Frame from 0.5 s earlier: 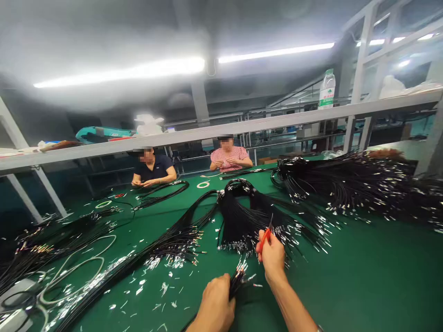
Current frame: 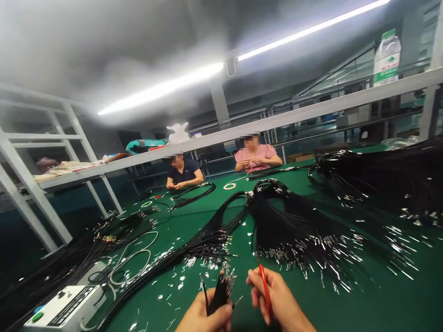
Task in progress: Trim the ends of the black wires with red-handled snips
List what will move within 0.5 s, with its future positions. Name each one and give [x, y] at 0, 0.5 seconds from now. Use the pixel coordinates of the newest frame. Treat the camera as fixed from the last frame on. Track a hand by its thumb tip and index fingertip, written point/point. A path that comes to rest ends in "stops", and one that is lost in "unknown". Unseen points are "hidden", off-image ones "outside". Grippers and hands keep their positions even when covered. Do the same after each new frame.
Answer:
small bundle of black wires: [219, 295] [229, 281]
left hand: [236, 306]/[231, 313] [241, 284]/[238, 293]
right hand: [248, 268]/[247, 283] [243, 280]/[249, 293]

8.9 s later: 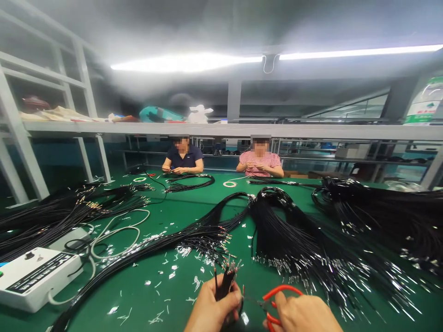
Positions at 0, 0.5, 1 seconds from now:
left hand: [246, 292]/[239, 295] [249, 296]/[241, 301] [244, 308]/[239, 298]

